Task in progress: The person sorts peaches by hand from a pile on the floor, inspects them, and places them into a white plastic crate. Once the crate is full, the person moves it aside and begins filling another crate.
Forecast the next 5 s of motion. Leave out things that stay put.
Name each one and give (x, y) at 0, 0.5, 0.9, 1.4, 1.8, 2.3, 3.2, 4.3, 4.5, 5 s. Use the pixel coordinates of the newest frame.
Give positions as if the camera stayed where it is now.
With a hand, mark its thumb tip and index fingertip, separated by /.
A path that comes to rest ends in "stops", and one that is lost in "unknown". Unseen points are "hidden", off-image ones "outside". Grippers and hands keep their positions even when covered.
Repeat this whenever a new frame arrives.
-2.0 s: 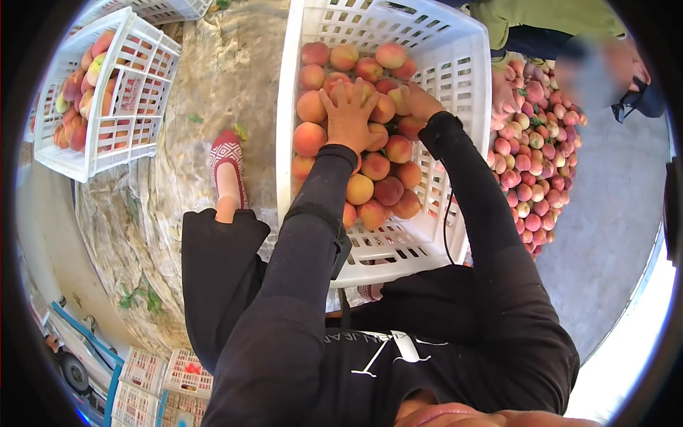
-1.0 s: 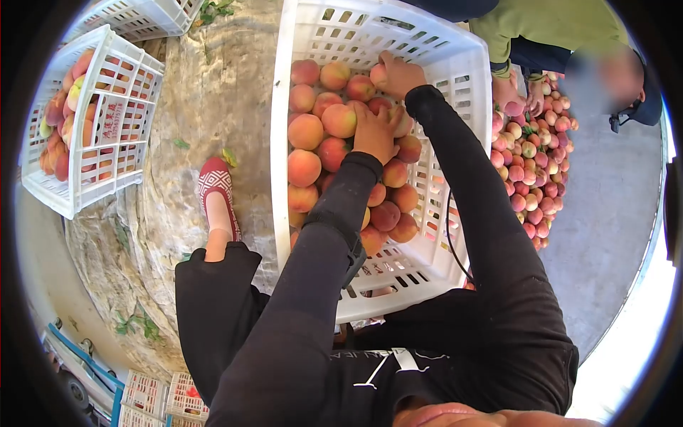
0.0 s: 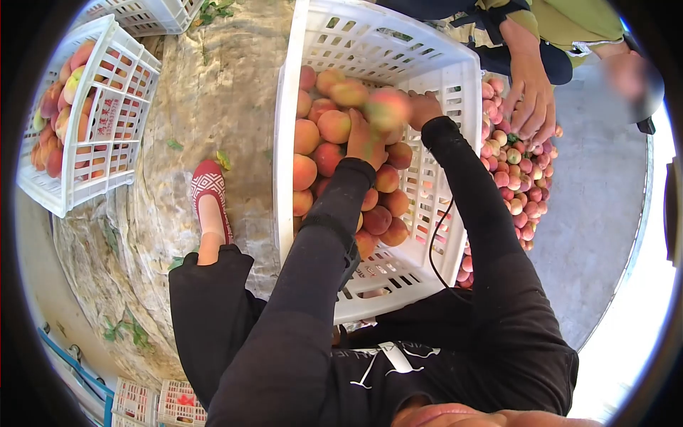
dark red peach: hidden (345, 80) (376, 97) (369, 104) (373, 106) (373, 106) hidden hidden hidden (377, 106)
pale yellow peach: hidden hidden hidden hidden (377, 77) (374, 77) (344, 94) hidden hidden (345, 97)
left hand: (382, 154)/(389, 120) (377, 147)/(385, 114) (375, 144)/(384, 114) (384, 139)/(383, 113) (377, 126)/(368, 96) (375, 126)/(368, 97) (376, 124)/(370, 108) (379, 129)/(366, 106) (371, 125)/(355, 96) (367, 121)/(360, 90)
right hand: (407, 108)/(401, 95) (350, 80)/(347, 56) (370, 99)/(366, 86) (376, 106)/(374, 90) (399, 88)/(390, 86) (371, 71)/(382, 65) (346, 92)/(349, 81) (300, 100)/(292, 94) (296, 102)/(287, 100) (377, 90)/(379, 87)

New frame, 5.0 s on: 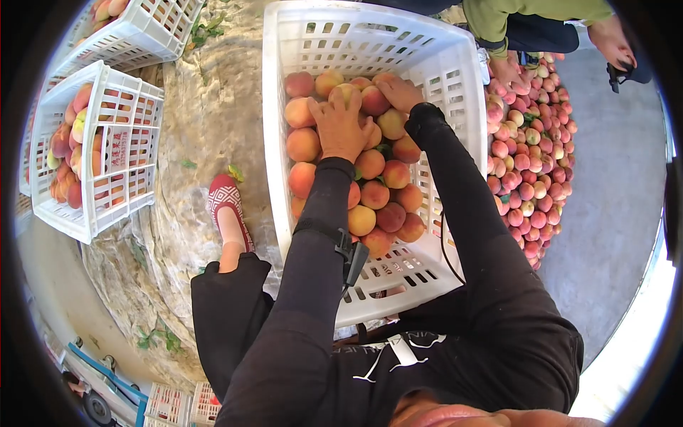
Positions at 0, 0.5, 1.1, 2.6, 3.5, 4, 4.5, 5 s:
pink peach: hidden hidden hidden hidden hidden (408, 81) (428, 72) (413, 77)
left hand: (367, 120)/(355, 89) (365, 119)/(350, 89) (370, 119)/(349, 86) (365, 120)/(349, 86) (367, 118)/(349, 85) (363, 119)/(343, 88) (365, 120)/(347, 89) (350, 117)/(334, 93)
right hand: (378, 85)/(381, 81) (379, 94)/(379, 90) (380, 95)/(378, 88) (380, 95)/(382, 92) (383, 81)/(394, 75) (348, 79)/(348, 68) (440, 74)/(426, 61) unknown

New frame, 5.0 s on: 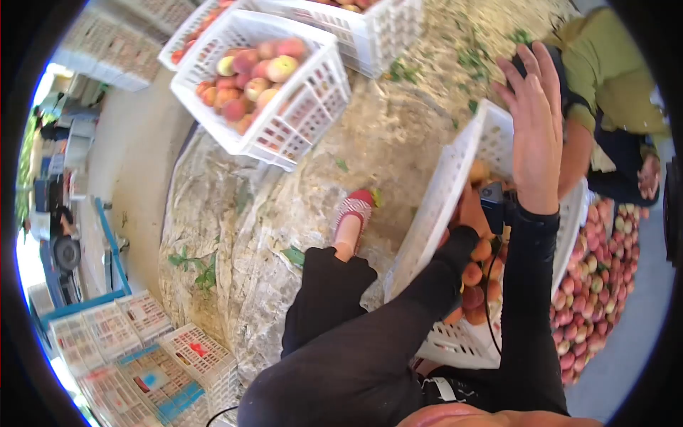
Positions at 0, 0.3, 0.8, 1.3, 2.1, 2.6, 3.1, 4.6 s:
yellow peach with red blush: (478, 171) (478, 171) (479, 171) (464, 161) stops
left hand: (484, 206)/(482, 182) (494, 213)/(494, 185) (494, 211)/(493, 186) (491, 208)/(491, 185) (494, 201)/(489, 185) (501, 189)/(516, 177) (497, 196)/(497, 165) (504, 196)/(510, 173)
right hand: (535, 77)/(532, 46) (612, 206)/(613, 190) (496, 169)/(497, 158) (492, 159)/(485, 152) (511, 172)/(509, 168) (504, 185)/(507, 174) (508, 201)/(511, 187) (501, 199)/(509, 194)

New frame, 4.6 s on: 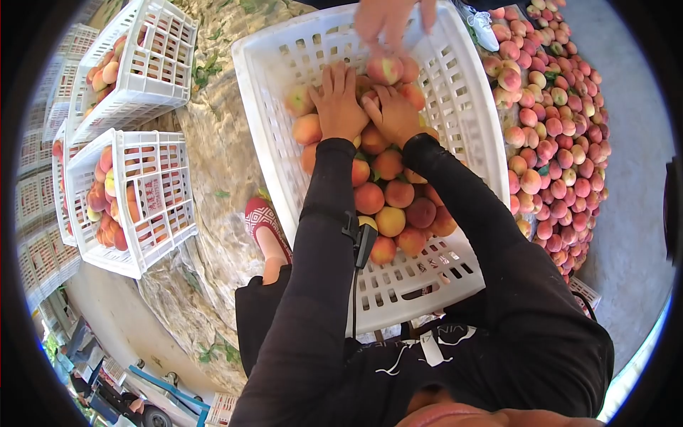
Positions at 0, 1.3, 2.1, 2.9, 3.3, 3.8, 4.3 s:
right hand: (366, 101)/(375, 86) (441, 167)/(422, 147) (501, 315)/(500, 300) (513, 250)/(516, 223) (407, 132)/(402, 110) (362, 79)/(373, 58) (388, 65)/(370, 73)

